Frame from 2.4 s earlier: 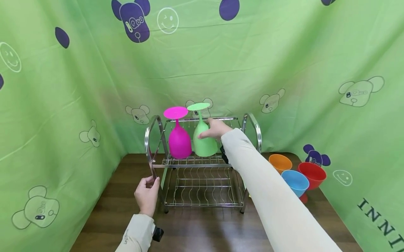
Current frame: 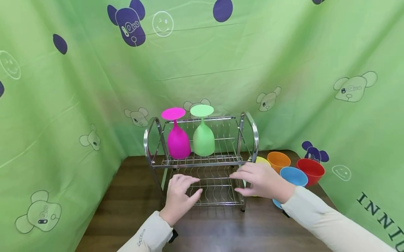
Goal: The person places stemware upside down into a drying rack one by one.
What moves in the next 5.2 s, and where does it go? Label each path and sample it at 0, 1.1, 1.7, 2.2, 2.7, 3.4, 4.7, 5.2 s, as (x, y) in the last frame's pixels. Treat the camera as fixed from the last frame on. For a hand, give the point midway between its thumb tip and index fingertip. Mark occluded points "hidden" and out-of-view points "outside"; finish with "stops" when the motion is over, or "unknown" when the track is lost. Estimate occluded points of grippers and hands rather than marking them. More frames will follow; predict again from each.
blue plastic goblet: (292, 181) (292, 181) (292, 181) (290, 185) (285, 192) (274, 198) (231, 201) (227, 201)
left hand: (211, 185) (236, 200) (235, 210) (236, 208) (239, 206) (239, 203) stops
right hand: (243, 182) (309, 196) (306, 188) (305, 183) (299, 190) (287, 199) (245, 198) (239, 200)

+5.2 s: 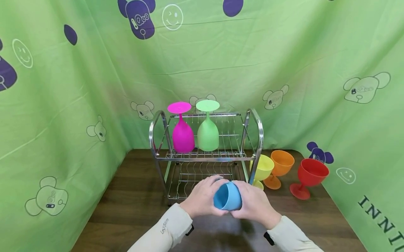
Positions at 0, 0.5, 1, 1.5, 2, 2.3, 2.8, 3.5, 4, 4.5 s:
blue plastic goblet: (229, 197) (226, 197) (229, 191) (232, 185) (236, 186) (235, 185) (232, 183) (240, 159) (247, 136) (243, 127)
left hand: (239, 197) (232, 197) (228, 193) (225, 190) (227, 188) (229, 189) (227, 184) (208, 177) (188, 173) (168, 169)
right hand: (241, 196) (238, 197) (247, 194) (250, 189) (249, 180) (246, 178) (245, 181) (253, 158) (261, 136) (256, 126)

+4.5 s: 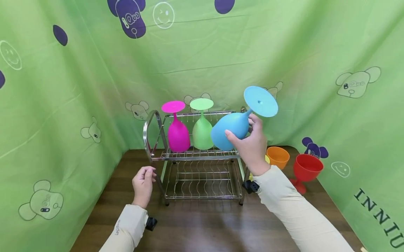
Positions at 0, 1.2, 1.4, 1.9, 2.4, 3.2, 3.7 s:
blue plastic goblet: (237, 125) (226, 124) (225, 124) (227, 124) (227, 125) (227, 129) (226, 128)
right hand: (250, 124) (236, 118) (235, 119) (239, 117) (240, 118) (239, 127) (237, 124)

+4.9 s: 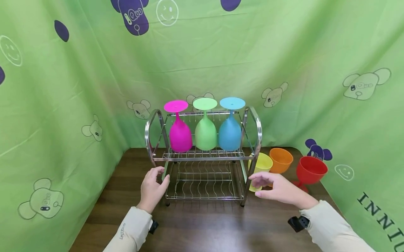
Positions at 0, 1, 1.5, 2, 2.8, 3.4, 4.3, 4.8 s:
yellow plastic goblet: (260, 169) (260, 169) (260, 169) (260, 170) (267, 180) (266, 192) (240, 200) (232, 201)
left hand: (178, 173) (220, 188) (224, 191) (223, 190) (228, 190) (234, 190) (242, 196) (236, 199)
right hand: (263, 187) (271, 174) (268, 170) (269, 172) (281, 181) (278, 194) (253, 202) (240, 201)

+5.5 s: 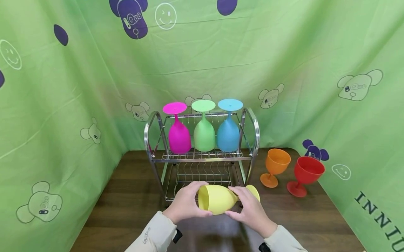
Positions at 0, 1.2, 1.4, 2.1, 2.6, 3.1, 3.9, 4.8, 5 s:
yellow plastic goblet: (224, 199) (227, 193) (229, 191) (226, 193) (227, 194) (226, 194) (224, 189) (226, 183) (224, 183)
left hand: (221, 199) (218, 195) (221, 197) (221, 199) (220, 200) (220, 199) (191, 183) (165, 174) (168, 171)
right hand: (236, 200) (239, 194) (242, 190) (240, 190) (239, 191) (237, 190) (234, 187) (235, 182) (234, 183)

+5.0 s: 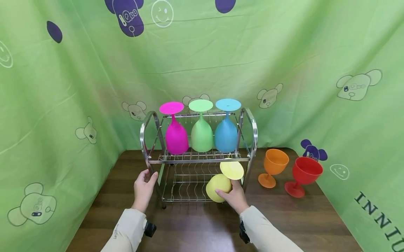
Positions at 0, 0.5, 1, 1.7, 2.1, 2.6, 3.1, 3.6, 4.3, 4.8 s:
yellow plastic goblet: (222, 184) (219, 182) (221, 180) (222, 174) stops
left hand: (165, 172) (164, 171) (164, 173) (164, 173) (165, 174) (165, 174) (166, 183) (171, 198) (202, 206) (207, 205)
right hand: (232, 183) (228, 179) (229, 176) (233, 171) (235, 170) (233, 181) (247, 190) (280, 171) (293, 167) (286, 167)

